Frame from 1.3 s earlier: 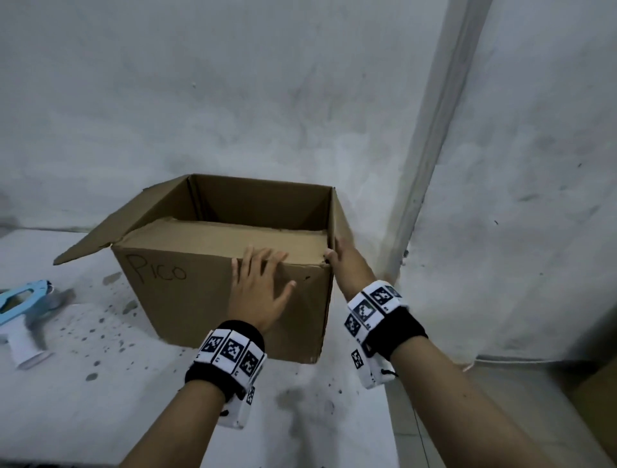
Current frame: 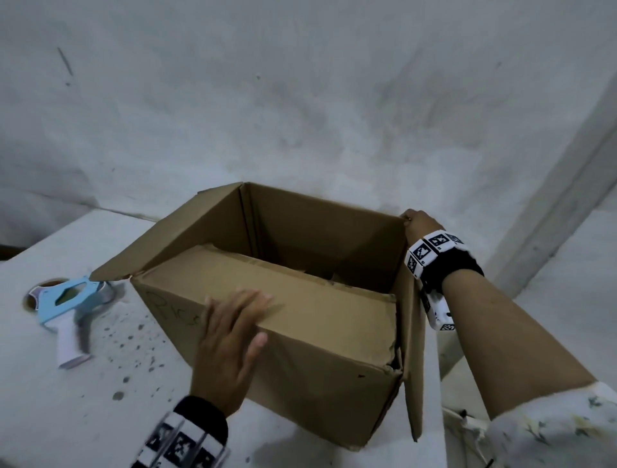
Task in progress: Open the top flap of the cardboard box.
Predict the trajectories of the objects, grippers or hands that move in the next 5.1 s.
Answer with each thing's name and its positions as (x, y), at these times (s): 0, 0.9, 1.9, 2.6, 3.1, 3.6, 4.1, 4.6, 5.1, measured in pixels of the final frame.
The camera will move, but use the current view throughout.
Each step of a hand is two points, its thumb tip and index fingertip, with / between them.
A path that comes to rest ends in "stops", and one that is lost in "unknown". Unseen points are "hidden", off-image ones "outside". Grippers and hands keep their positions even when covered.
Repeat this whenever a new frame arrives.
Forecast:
brown cardboard box: (284, 309) (283, 312) (269, 315) (265, 314) (252, 328) (156, 421) (238, 344) (251, 328) (262, 318)
left hand: (264, 322)/(270, 294) (166, 243)/(184, 235) (147, 254)/(165, 240) (146, 252)/(166, 239) (136, 248)/(151, 235) outside/(20, 243) (121, 390)/(110, 342) (166, 310)/(166, 268) (180, 307)/(176, 264)
right hand: (410, 224)/(398, 222) (254, 268)/(281, 267) (321, 317)/(344, 305) (372, 262)/(379, 256) (398, 262)/(405, 238) (258, 438)/(327, 424) (237, 393)/(254, 322) (271, 358)/(296, 310) (347, 379)/(401, 355)

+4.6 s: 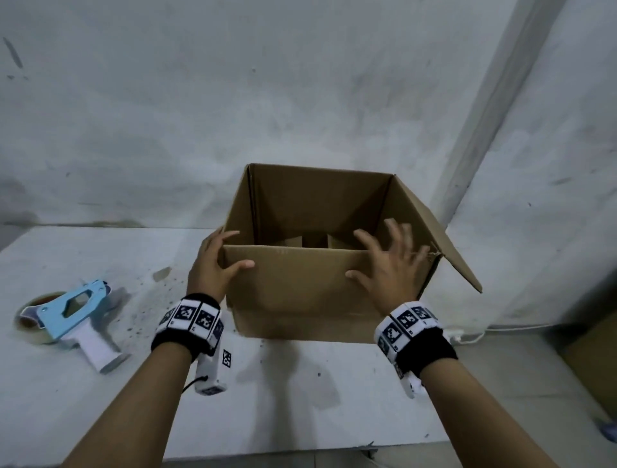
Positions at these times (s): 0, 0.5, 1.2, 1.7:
brown cardboard box: (328, 253) (329, 247) (390, 242) (389, 226)
left hand: (252, 259)/(237, 229) (261, 256)/(245, 224) (332, 249)/(298, 214) (332, 234)/(306, 202)
right hand: (347, 269)/(357, 231) (396, 270)/(424, 245) (453, 258)/(479, 232) (449, 238)/(468, 216)

